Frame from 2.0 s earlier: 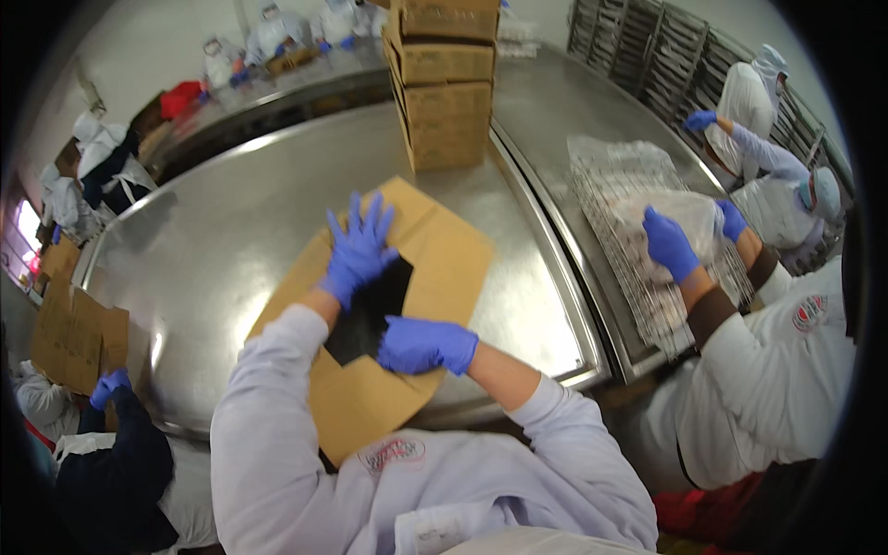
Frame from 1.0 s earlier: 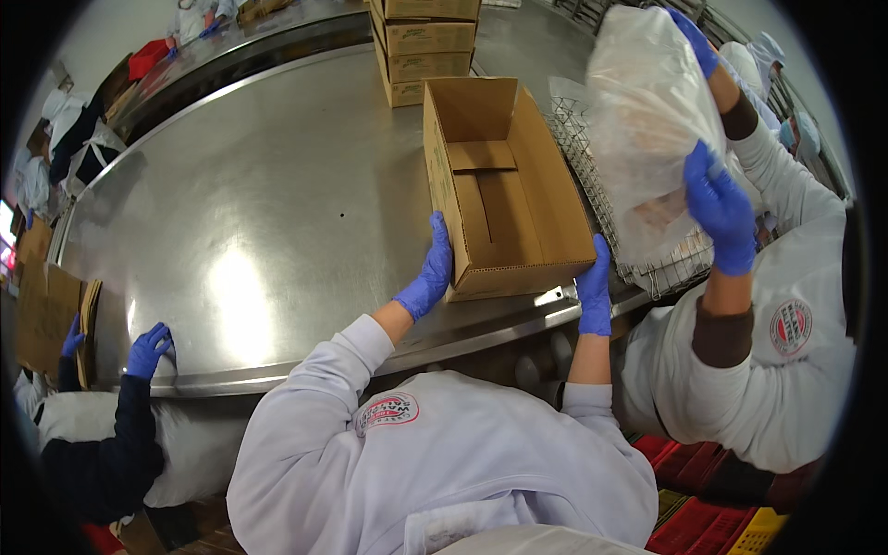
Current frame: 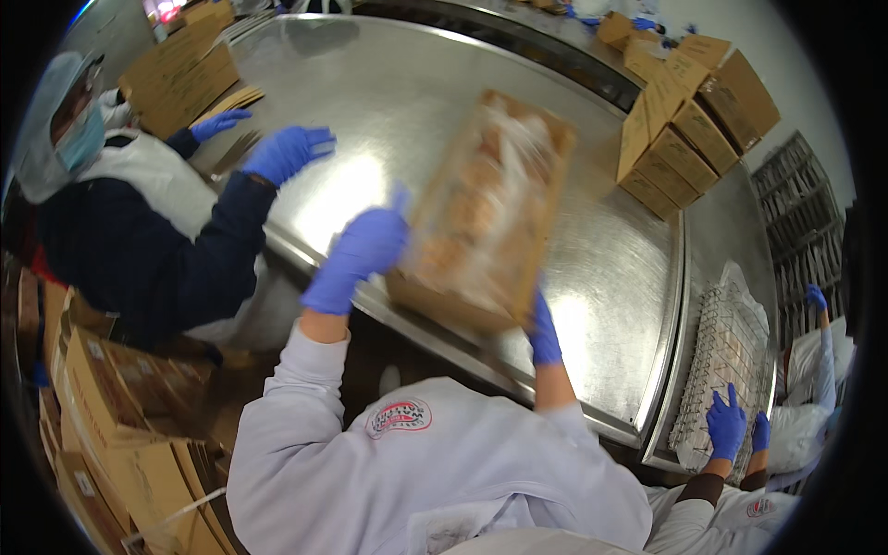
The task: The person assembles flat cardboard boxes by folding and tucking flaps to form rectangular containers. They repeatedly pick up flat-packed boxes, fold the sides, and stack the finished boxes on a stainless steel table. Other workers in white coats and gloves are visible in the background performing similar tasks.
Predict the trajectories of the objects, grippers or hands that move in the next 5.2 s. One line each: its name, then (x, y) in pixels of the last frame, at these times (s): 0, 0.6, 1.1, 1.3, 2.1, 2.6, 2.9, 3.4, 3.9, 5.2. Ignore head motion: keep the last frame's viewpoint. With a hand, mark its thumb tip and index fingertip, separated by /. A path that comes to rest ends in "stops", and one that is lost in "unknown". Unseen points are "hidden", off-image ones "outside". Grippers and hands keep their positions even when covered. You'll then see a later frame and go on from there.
brown cardboard box: (483, 208) (307, 100) stops
brown cardboard box: hidden hidden hidden hidden (465, 95) (565, 289) (587, 270) (576, 261) (555, 247) (653, 314)
left hand: (401, 237)/(394, 238) (244, 513)/(178, 547) outside unknown
right hand: (562, 291)/(553, 263) (213, 441)/(161, 428) (214, 479)/(159, 474) outside (461, 248)/(438, 253) (543, 282)/(585, 198) (634, 316)/(661, 237) (669, 273)/(667, 288) (629, 312)/(653, 287) (678, 377)/(674, 363)

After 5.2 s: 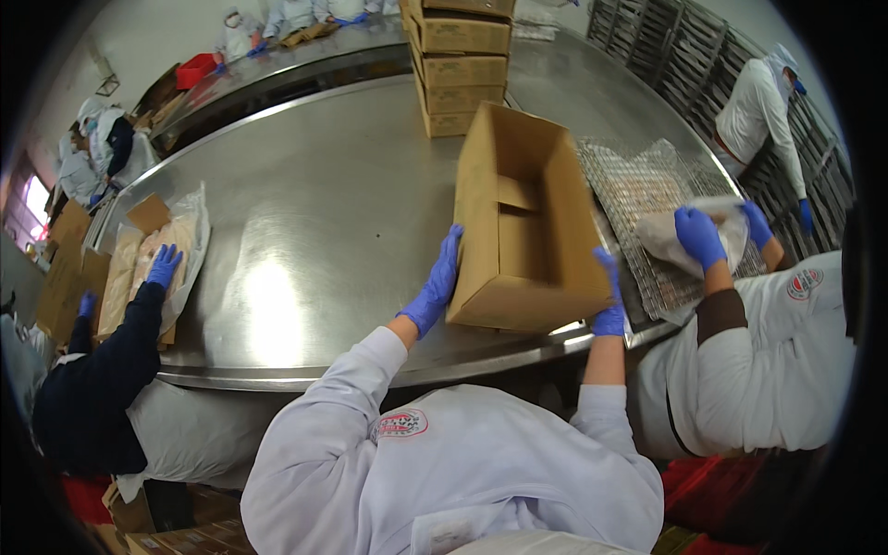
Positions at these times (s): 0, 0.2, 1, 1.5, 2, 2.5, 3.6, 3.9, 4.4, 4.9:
brown cardboard box: (524, 222) (525, 219) (522, 202) (454, 250) (182, 268) stops
brown cardboard box: hidden hidden hidden hidden hidden hidden (329, 354) (393, 285) (385, 242) (392, 249)
left hand: (452, 245)/(459, 228) (466, 253)/(461, 238) (482, 238)/(473, 234) (389, 297)/(393, 298) (237, 512)/(232, 499) outside (346, 357)/(379, 325) (356, 367)/(339, 364) (436, 131)/(465, 100) (336, 136)/(329, 129)
right hand: (596, 254)/(585, 244) (603, 247)/(589, 237) (634, 230)/(624, 219) (639, 244)/(613, 237) (158, 441)/(121, 415) unknown

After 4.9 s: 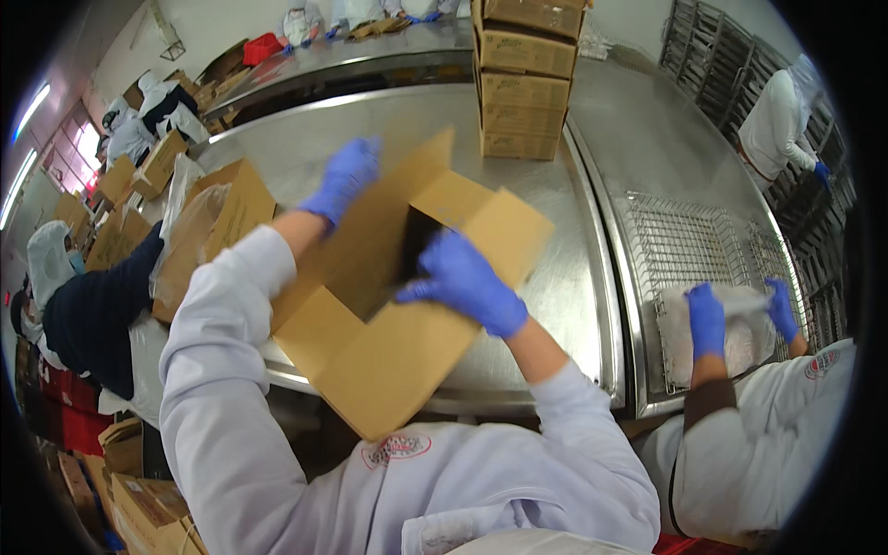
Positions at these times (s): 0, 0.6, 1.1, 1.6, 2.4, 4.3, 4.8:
brown cardboard box: (215, 236) (215, 236) (215, 236) (215, 236) (217, 260) (637, 288) (573, 219)
brown cardboard box: (402, 284) (571, 212) (567, 255) (560, 256) (466, 348) stops
left hand: (377, 147)/(371, 137) (503, 77)/(490, 81) (505, 311)/(494, 281) (509, 305)/(499, 283) (139, 303)/(140, 304) (524, 80)/(511, 57) (502, 181)/(495, 187)
right hand: (406, 299)/(436, 273) (710, 250)/(717, 199) (649, 330)/(628, 310) (651, 285)/(632, 276) (258, 526)/(249, 511) (617, 391)/(625, 380) (587, 335)/(607, 326)

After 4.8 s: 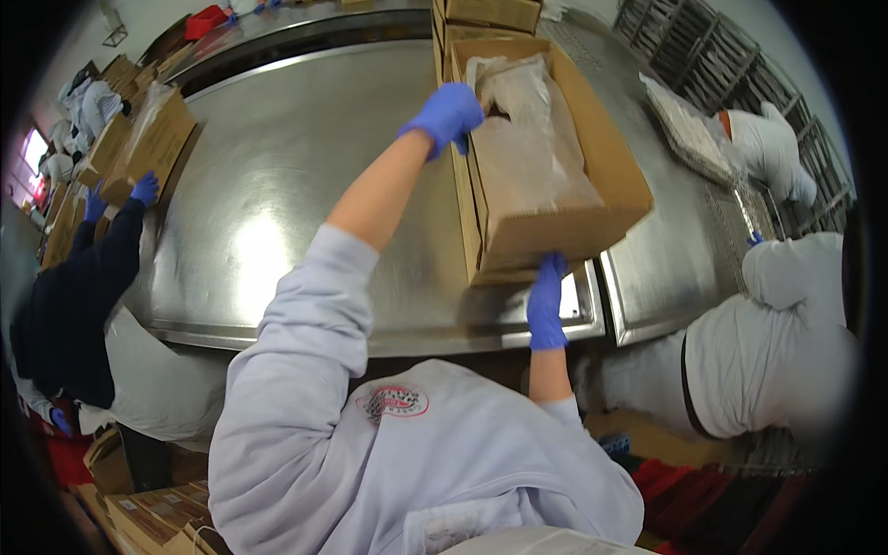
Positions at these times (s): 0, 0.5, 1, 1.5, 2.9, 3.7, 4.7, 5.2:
brown cardboard box: (544, 153) (534, 158) (334, 200) (153, 211) stops
brown cardboard box: (506, 257) (471, 239) (359, 311) (198, 110) stops
brown cardboard box: hidden hidden hidden hidden (204, 341) (258, 251) (280, 250) (311, 245)
left hand: (476, 115)/(468, 122) (454, 140)/(462, 169) (214, 254)/(225, 246) unknown
right hand: (560, 267)/(581, 256) (580, 240)/(599, 222) (371, 302)/(390, 232) (153, 388)/(137, 358) (274, 285)/(284, 264) (333, 216)/(346, 171) (288, 245)/(292, 229) (388, 167)/(398, 136)

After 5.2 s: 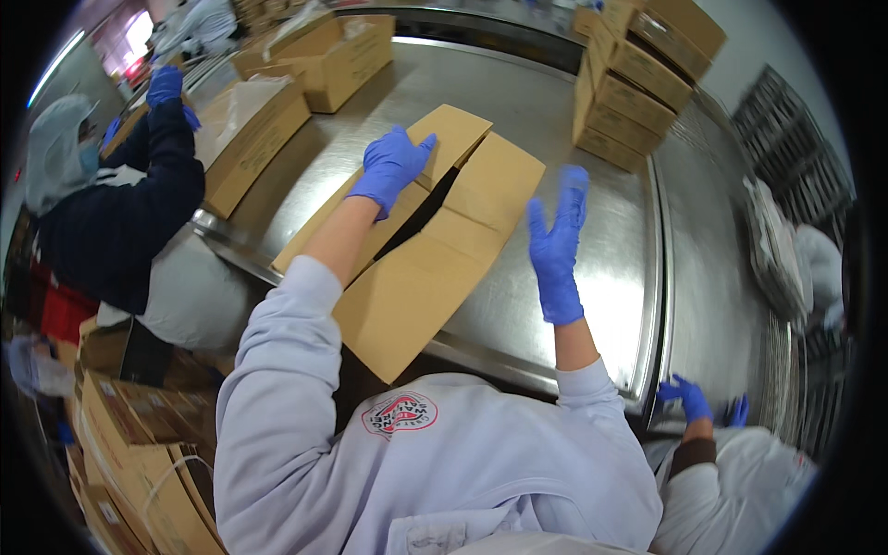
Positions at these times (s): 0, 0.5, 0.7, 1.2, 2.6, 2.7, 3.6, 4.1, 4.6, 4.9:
brown cardboard box: (416, 236) (630, 213) (625, 247) (645, 250) stops
brown cardboard box: hidden hidden hidden hidden (203, 215) (299, 177) (377, 260) (312, 204) (324, 205) (329, 201)
left hand: (433, 144)/(401, 127) (548, 180)/(564, 170) (571, 276)/(570, 249) (429, 255)/(431, 252) (205, 324)/(177, 308) (255, 287)/(233, 271) (373, 264)/(418, 227) (371, 222)/(372, 212) (364, 163)/(378, 148) (279, 95)/(281, 88)
right hand: (532, 201)/(545, 172) (763, 315)/(720, 272) (676, 306)/(666, 312) (326, 251)/(292, 202) (427, 249)/(426, 195) (524, 274)/(485, 231) (380, 198)/(364, 168) (368, 155)/(389, 169) (351, 159)/(370, 171) (298, 188)/(320, 193)

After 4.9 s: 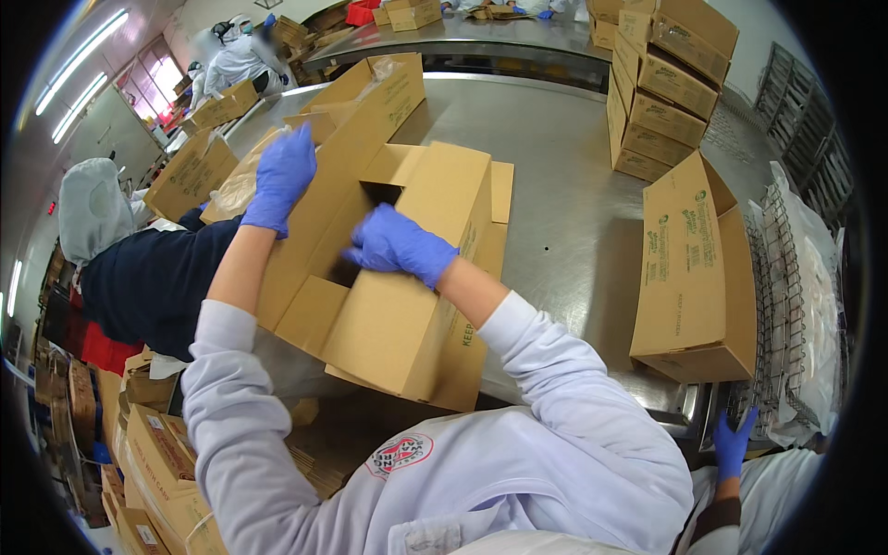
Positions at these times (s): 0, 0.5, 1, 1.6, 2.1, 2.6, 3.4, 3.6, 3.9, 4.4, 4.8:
brown cardboard box: (694, 271) (694, 271) (694, 271) (694, 271) (677, 265) (670, 265) (670, 270) (675, 269) (678, 275) (671, 301) hidden
brown cardboard box: (382, 257) (410, 270) (436, 153) (448, 242) (452, 243) (454, 247) (474, 244) (474, 244) (474, 244) (523, 253) (722, 303)
left hand: (318, 149)/(318, 142) (413, 217)/(401, 184) (278, 68)/(306, 60) (381, 237)/(375, 192) (392, 241)/(380, 191) (418, 242)/(382, 194) (339, 80)/(270, 45) (318, 143)/(322, 112) (351, 189)/(354, 179) (434, 270)/(447, 264) (627, 325)/(618, 271)
right hand: (348, 243)/(370, 246) (446, 306)/(451, 305) (612, 126)/(593, 78) (702, 301)/(754, 290) (657, 304)/(668, 273) (655, 301)/(664, 272) (656, 306)/(661, 281) (651, 304)/(658, 279) (646, 302)/(652, 280) (440, 326)/(481, 248) (692, 503)/(760, 468)

